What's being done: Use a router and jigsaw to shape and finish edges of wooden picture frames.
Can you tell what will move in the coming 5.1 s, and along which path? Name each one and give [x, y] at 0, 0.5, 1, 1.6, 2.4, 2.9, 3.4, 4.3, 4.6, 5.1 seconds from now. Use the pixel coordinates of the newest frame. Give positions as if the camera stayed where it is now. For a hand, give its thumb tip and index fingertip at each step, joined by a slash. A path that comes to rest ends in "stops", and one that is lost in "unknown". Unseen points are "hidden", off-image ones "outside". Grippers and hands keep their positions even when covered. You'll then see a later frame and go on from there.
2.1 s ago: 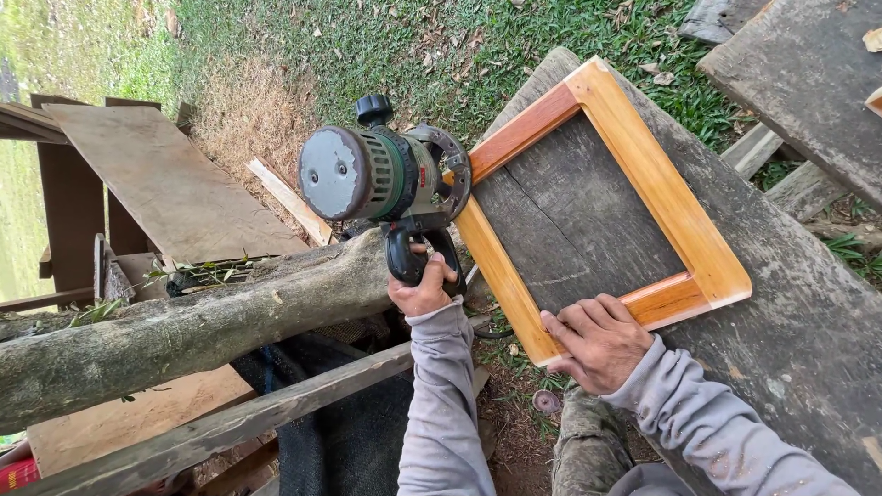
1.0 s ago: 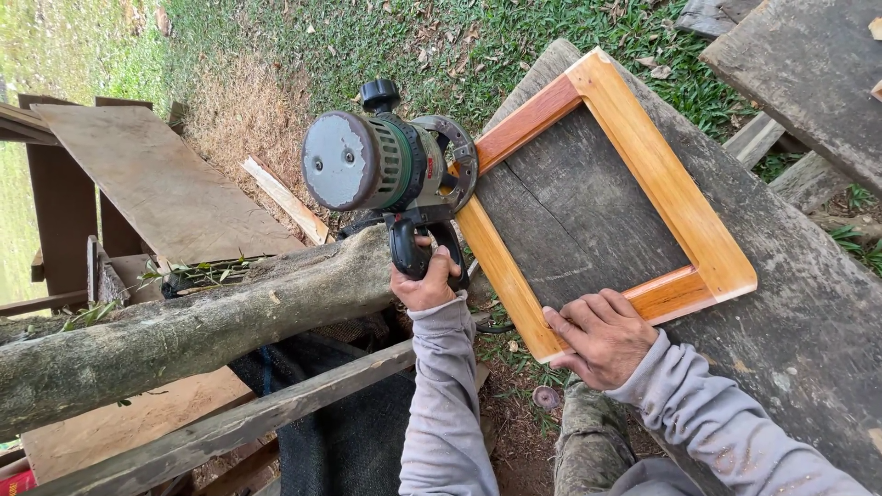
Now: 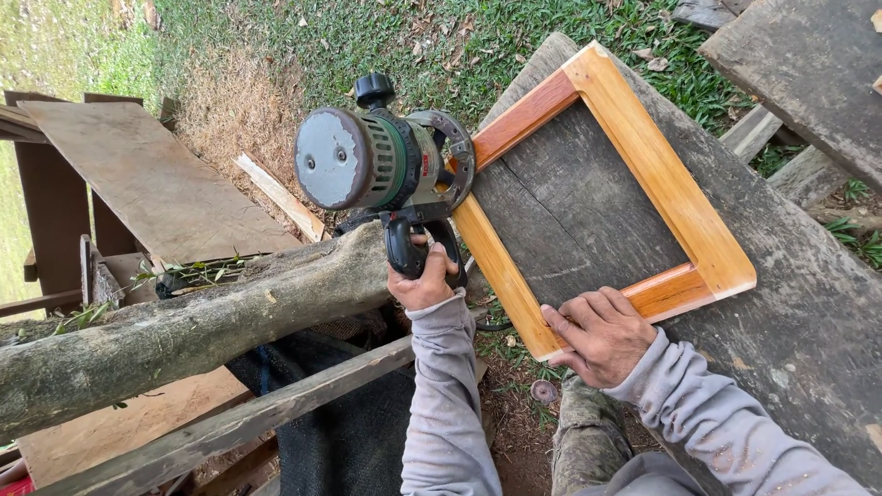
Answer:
green and grey electric router: [386, 165] [380, 170] [384, 177] [399, 197] [428, 245] [448, 267] [458, 290] [462, 318] [467, 326] [471, 337]
varnished wooden picture frame: [594, 203] [593, 203] [595, 199] [595, 190] [592, 179] [598, 180] [610, 178] [600, 187] stops
left hand: [438, 248]/[425, 240] [434, 249]/[422, 244] [443, 255]/[428, 248] [460, 276]/[446, 266] [492, 325]/[476, 312] [513, 350]/[496, 337] [526, 373]/[508, 360] [529, 403]/[511, 389] [533, 411]/[515, 397] [538, 425]/[520, 410]
right hand: [552, 363]/[547, 307] [552, 364]/[548, 308] [559, 361]/[549, 304] [561, 349]/[548, 294] [561, 345]/[550, 290] [563, 336]/[564, 285] [586, 316]/[565, 283] [579, 306]/[575, 267] [585, 298]/[578, 267] [580, 299]/[574, 266]

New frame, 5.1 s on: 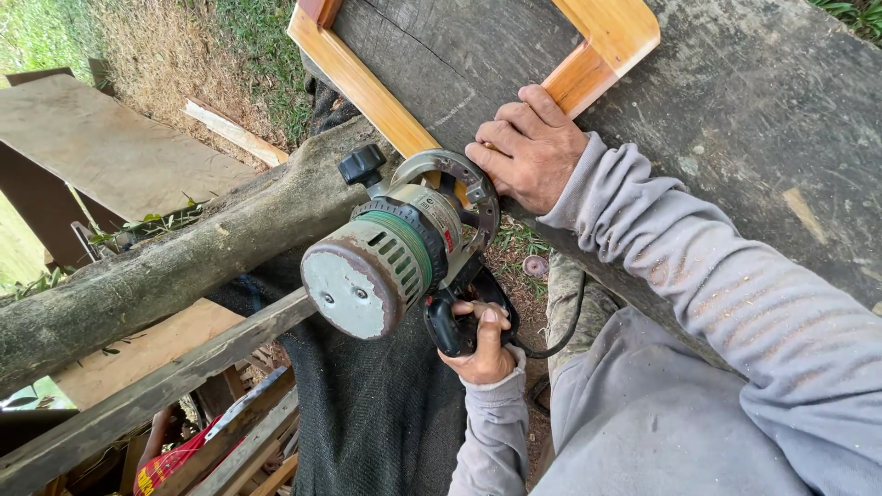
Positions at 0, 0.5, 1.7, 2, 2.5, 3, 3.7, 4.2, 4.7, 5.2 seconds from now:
green and grey electric router: [402, 249] [415, 261] [429, 316] [393, 312] [299, 219] [292, 157] [285, 148] [272, 129] [265, 121] [261, 115]
varnished wooden picture frame: [471, 39] [474, 39] [436, 123] [445, 157] [438, 138] [440, 115] [460, 98] [464, 102] stops
left hand: [489, 314]/[469, 305] [498, 331]/[477, 319] [463, 368]/[453, 359] [435, 364]/[422, 355] [364, 287]/[347, 278] [365, 217]/[347, 213] [366, 210]/[346, 206] [357, 196]/[338, 190] [350, 188]/[331, 182] [346, 183]/[327, 176]
right hand: [492, 177]/[471, 143] [497, 169]/[474, 144] [520, 196]/[471, 179] [435, 112]/[396, 39] [354, 105]/[320, 62] [357, 88]/[318, 41] [358, 70]/[320, 42] [363, 71]/[323, 37] stops

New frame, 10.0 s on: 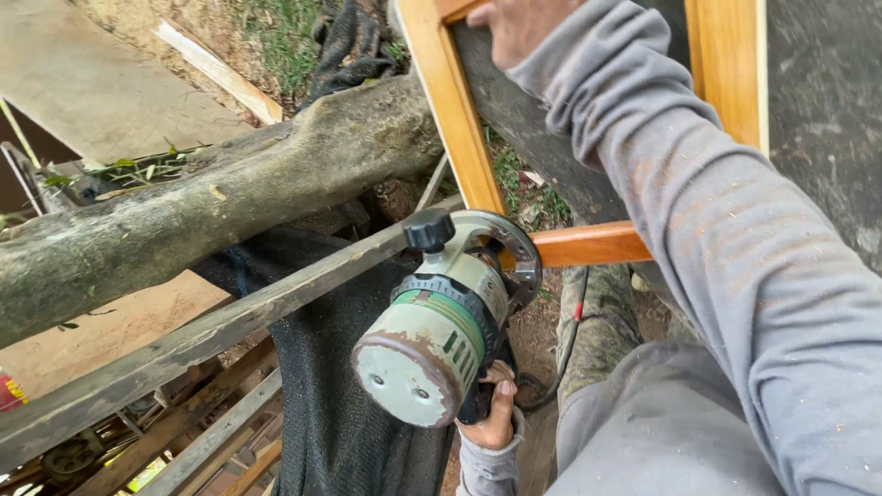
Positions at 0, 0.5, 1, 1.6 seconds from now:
green and grey electric router: [446, 320] [383, 212] [432, 275] [440, 322]
varnished wooden picture frame: hidden [588, 110] [582, 126] [571, 150]
left hand: [505, 382]/[495, 379] [468, 298]/[451, 286] [501, 357]/[482, 347] [470, 405]/[455, 388]

